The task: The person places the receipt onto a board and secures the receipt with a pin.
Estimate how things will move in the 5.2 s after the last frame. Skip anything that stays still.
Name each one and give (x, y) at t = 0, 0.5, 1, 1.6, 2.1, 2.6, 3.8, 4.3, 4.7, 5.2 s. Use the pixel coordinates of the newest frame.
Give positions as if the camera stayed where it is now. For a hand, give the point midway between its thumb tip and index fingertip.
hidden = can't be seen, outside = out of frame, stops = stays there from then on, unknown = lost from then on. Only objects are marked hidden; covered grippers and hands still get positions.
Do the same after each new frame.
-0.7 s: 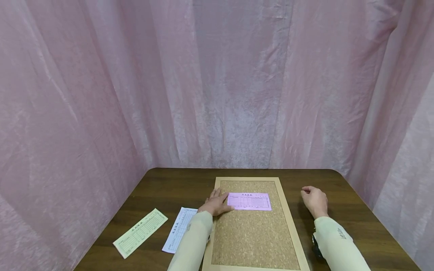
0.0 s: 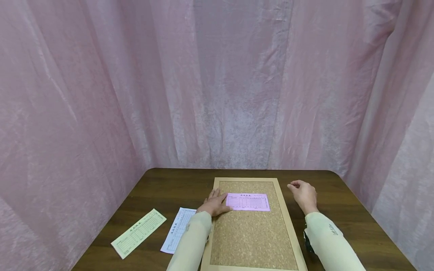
small dark push pin: (288, 186) (278, 184) (268, 185) (256, 188) (251, 190) (249, 190) (245, 193) stops
right hand: (287, 184) (277, 182) (267, 185) (255, 187) (249, 189) (247, 188) (244, 192) stops

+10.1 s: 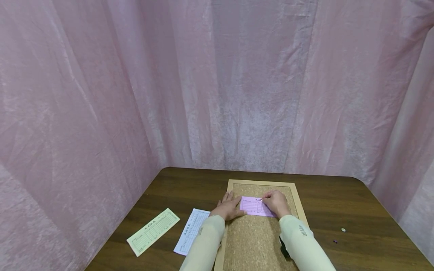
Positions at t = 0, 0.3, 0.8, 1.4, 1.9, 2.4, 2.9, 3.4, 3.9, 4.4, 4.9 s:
right hand: (261, 200) (260, 200) (260, 200) (261, 200) (261, 200) (265, 202) (274, 208) (279, 209) (287, 208) (292, 214) (292, 221)

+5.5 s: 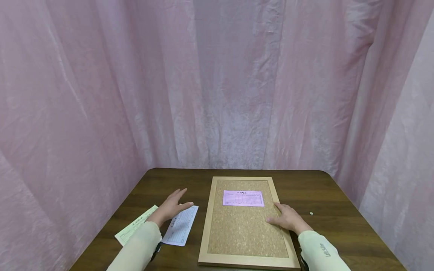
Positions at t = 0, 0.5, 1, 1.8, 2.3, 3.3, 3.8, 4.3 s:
left hand: (188, 195) (170, 199) (153, 205) (130, 214) (124, 220) (119, 230) (119, 233) (119, 234)

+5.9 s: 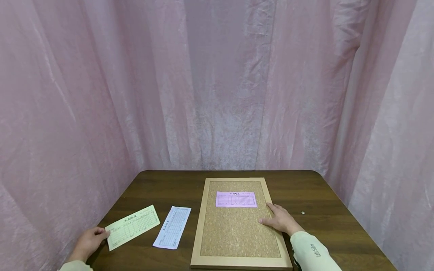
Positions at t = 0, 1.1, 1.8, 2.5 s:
light green paper receipt: hidden (138, 206) (154, 195) hidden

